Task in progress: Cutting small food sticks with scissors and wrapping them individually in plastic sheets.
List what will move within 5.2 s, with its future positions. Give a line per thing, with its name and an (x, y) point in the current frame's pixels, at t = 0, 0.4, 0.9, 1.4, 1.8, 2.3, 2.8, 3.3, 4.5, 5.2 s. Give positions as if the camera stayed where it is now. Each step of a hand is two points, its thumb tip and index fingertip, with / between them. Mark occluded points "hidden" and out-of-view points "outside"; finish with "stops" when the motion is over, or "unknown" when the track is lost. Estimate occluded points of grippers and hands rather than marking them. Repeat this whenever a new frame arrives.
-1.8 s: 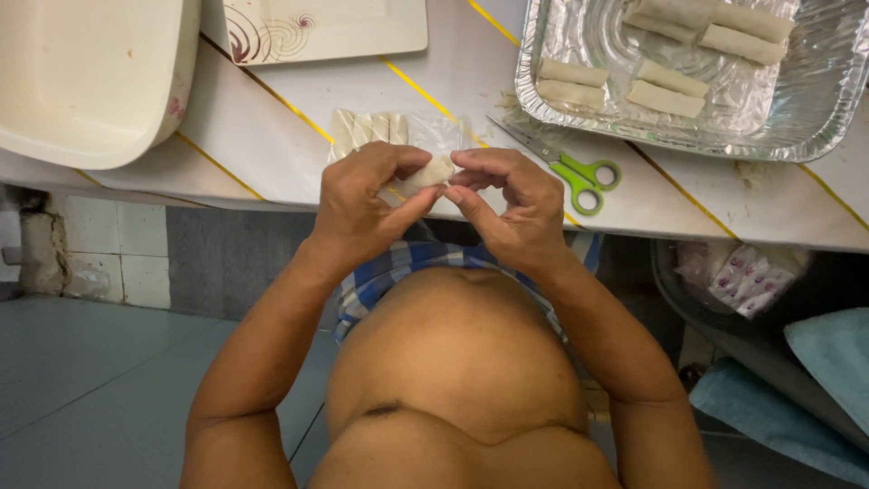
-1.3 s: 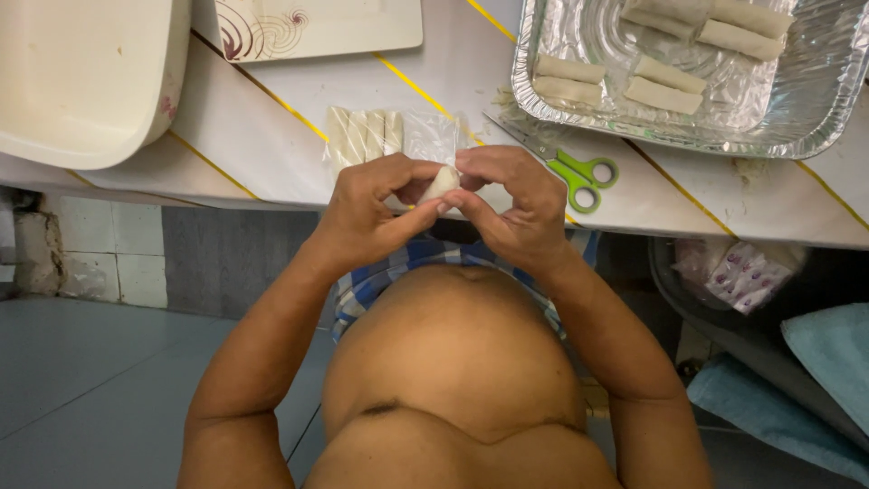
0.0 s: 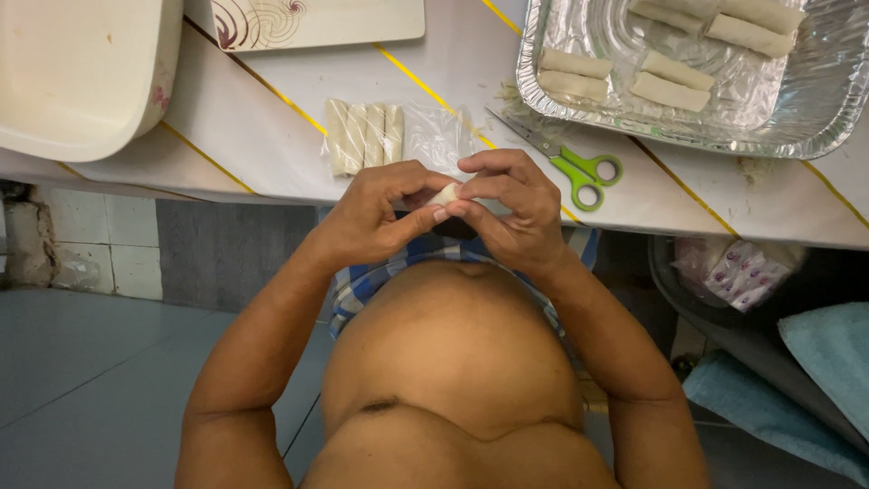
white spring roll: (441, 197) (441, 196) (441, 200) (444, 201) (444, 202) (441, 206) (431, 204) (437, 209) (377, 141) (384, 136)
left hand: (450, 211)/(460, 186) (447, 211)/(457, 186) (447, 213)/(460, 189) (450, 213)/(462, 192) (450, 213)/(462, 192) (448, 217)/(464, 201) (438, 219)/(450, 198) (446, 224)/(461, 211) (388, 125)/(371, 115) (392, 116)/(377, 107)
right hand: (451, 200)/(458, 190) (448, 203)/(458, 187) (452, 202)/(459, 192) (458, 205)/(462, 192) (459, 206)/(466, 197) (453, 206)/(462, 200) (449, 215)/(462, 181) (447, 217)/(451, 201) (451, 176)/(449, 169) (470, 167)/(471, 160)

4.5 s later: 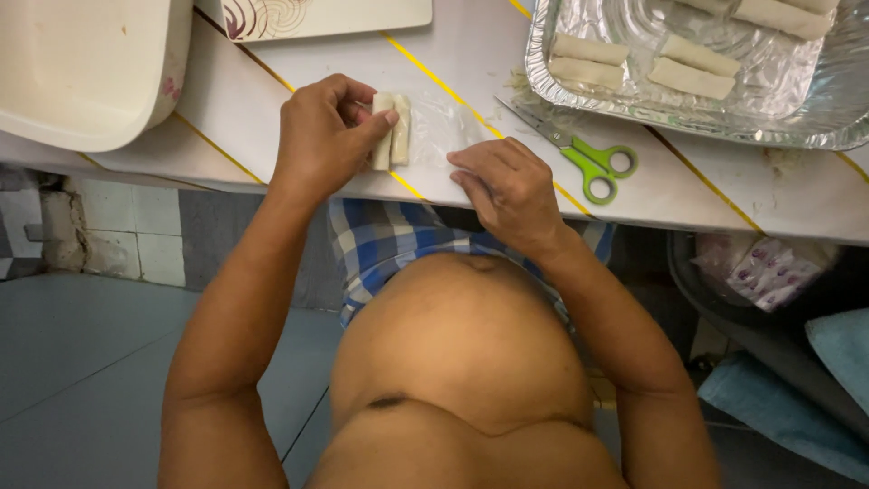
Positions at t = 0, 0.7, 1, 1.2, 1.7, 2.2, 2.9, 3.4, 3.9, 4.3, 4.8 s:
white spring roll: (382, 132) (389, 127) (389, 128) (390, 128) (389, 124) (388, 124) (416, 145) (440, 161) (453, 178) (448, 193) (440, 196)
left hand: (392, 115)/(376, 105) (397, 106)/(382, 96) (407, 112)/(385, 96) (410, 120)/(382, 97) (405, 120)/(383, 102) (396, 121)/(379, 93) (404, 131)/(411, 111) (428, 159)/(427, 132) (449, 188)/(445, 165) (464, 203)/(462, 177) (451, 202)/(455, 180)
right hand: (456, 167)/(453, 160) (475, 158)/(476, 151) (473, 160)/(474, 152) (475, 160)/(476, 152) (470, 153)/(475, 137) (476, 151)/(478, 135) (471, 190)/(486, 164) (468, 201)/(488, 177) (486, 188)/(497, 174) (477, 192)/(487, 180) (470, 197)/(477, 191)

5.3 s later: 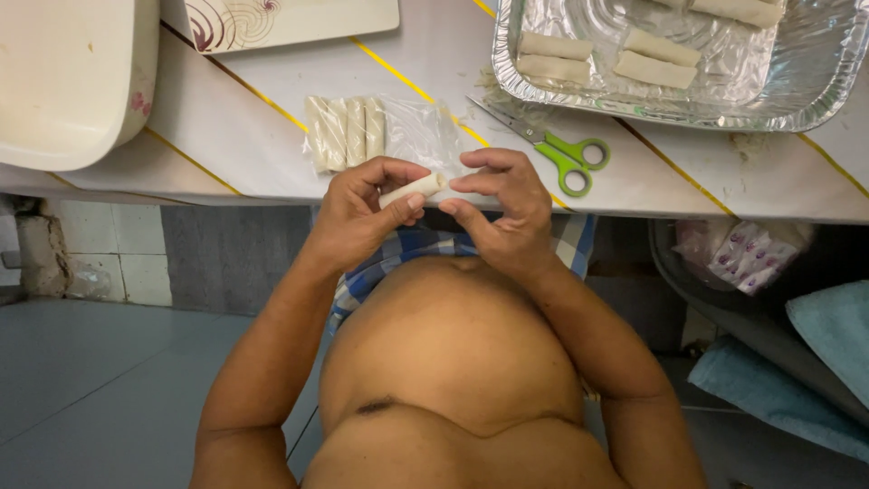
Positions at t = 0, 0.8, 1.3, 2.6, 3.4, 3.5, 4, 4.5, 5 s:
white spring roll: (411, 192) (416, 199) (413, 200) (358, 131) (369, 128) (369, 129) (377, 128) (411, 139) (428, 152)
left hand: (426, 199)/(426, 174) (434, 206)/(434, 180) (430, 208)/(429, 179) (369, 118)/(346, 120) (386, 120)/(357, 116) (387, 122)/(358, 119) (380, 113)/(359, 105) (403, 125)/(403, 126) (417, 146)/(413, 145)
right hand: (442, 200)/(454, 180) (439, 195)/(448, 191) (438, 202)/(443, 190) (441, 163)/(440, 154) (456, 167)/(456, 155) (455, 167)/(458, 154) (453, 180)/(466, 156) (448, 198)/(462, 171) (458, 181)/(465, 160)

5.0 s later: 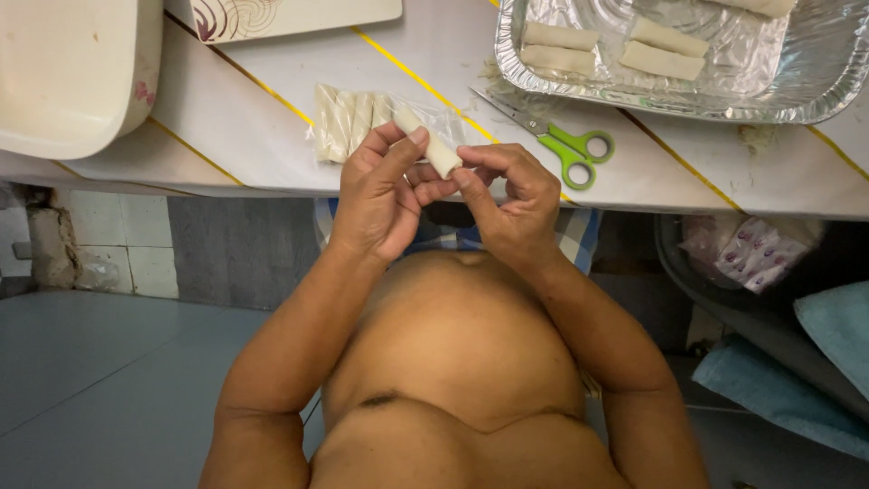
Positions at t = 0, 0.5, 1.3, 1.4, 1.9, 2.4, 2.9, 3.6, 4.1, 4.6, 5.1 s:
white spring roll: (426, 141) (429, 143) (438, 174) (437, 175) (437, 189) (447, 175) (437, 162) (447, 166) (454, 167) (447, 155) (440, 152)
green-handled scissors: (546, 134) (546, 134) (546, 134) (546, 134) (546, 134) (546, 134) (546, 134) (546, 134) (546, 134) (551, 136) (558, 148)
left hand: (416, 135)/(412, 135) (421, 134)/(416, 136) (438, 160)/(436, 161) (438, 163)/(436, 164) (437, 173)/(431, 183) (453, 158)/(440, 172) (450, 152)/(432, 159) (452, 164)/(439, 151) (463, 169)/(448, 150) (464, 163)/(445, 135) (460, 174)/(451, 136)
right hand: (456, 170)/(463, 149) (466, 177)/(479, 156) (469, 200)/(477, 190) (469, 201)/(477, 190) (469, 206)/(480, 196) (475, 190)/(486, 183) (468, 175)/(480, 172) (489, 178)/(500, 145) (515, 174)/(528, 150) (588, 169)/(594, 152) (607, 180)/(608, 148)

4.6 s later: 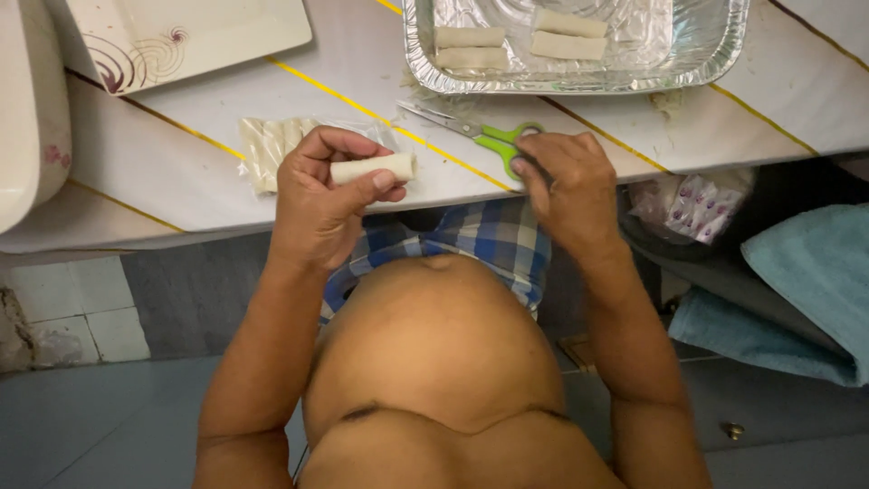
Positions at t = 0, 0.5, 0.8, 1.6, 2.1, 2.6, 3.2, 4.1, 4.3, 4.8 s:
white spring roll: (372, 170) (368, 168) (370, 166) (381, 161) (385, 161) stops
green-handled scissors: (479, 133) (488, 143) (504, 148) (451, 210) (440, 205) (438, 204) (439, 202) (446, 208) (442, 208) (439, 210)
left hand: (389, 175)/(367, 151) (391, 185)/(376, 151) (396, 180)/(377, 144) (412, 170)/(391, 142) (417, 169)/(396, 142) (412, 168)/(393, 145) (409, 163)/(397, 142) (413, 163)/(400, 139) (416, 168)/(399, 139) (416, 171)/(403, 148)
right hand: (513, 160)/(515, 143) (533, 167)/(526, 137) (543, 174)/(541, 148) (456, 276)/(443, 228) (447, 275)/(432, 226) (439, 274)/(429, 225) (437, 264)/(429, 222) (446, 271)/(436, 225) (444, 271)/(433, 224) (438, 277)/(428, 227)

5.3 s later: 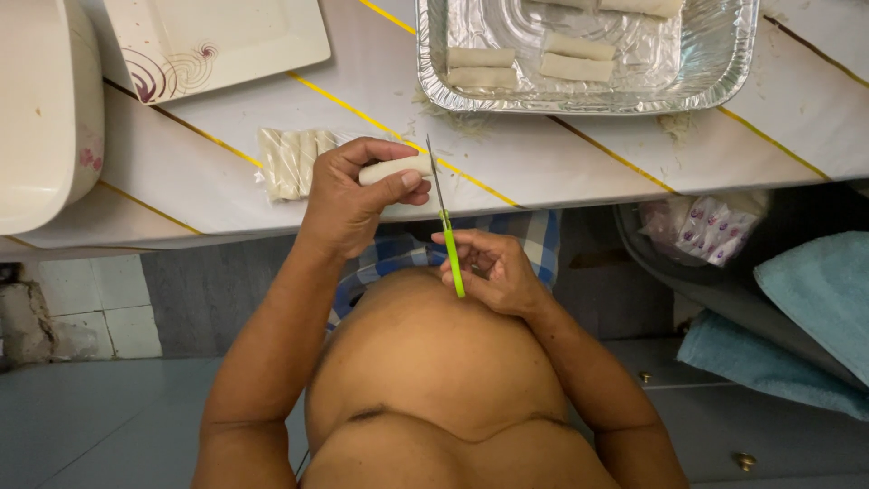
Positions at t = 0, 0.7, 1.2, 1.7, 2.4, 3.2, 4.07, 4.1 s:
green-handled scissors: (444, 217) (455, 216) (452, 218) (449, 216) (452, 213) (445, 216) (460, 206) (460, 206)
left hand: (418, 175)/(410, 156) (403, 148)/(406, 146) (418, 169)/(414, 154) (423, 173)/(419, 162) (414, 166)/(412, 163) (420, 175)/(415, 162) (405, 166)/(404, 160) (404, 166)/(405, 160)
right hand: (441, 280)/(435, 238) (449, 275)/(442, 232) (449, 277)/(440, 233) (445, 278)/(437, 233) (447, 273)/(441, 235) (439, 276)/(442, 228) (449, 264)/(455, 222) (450, 265)/(455, 223)

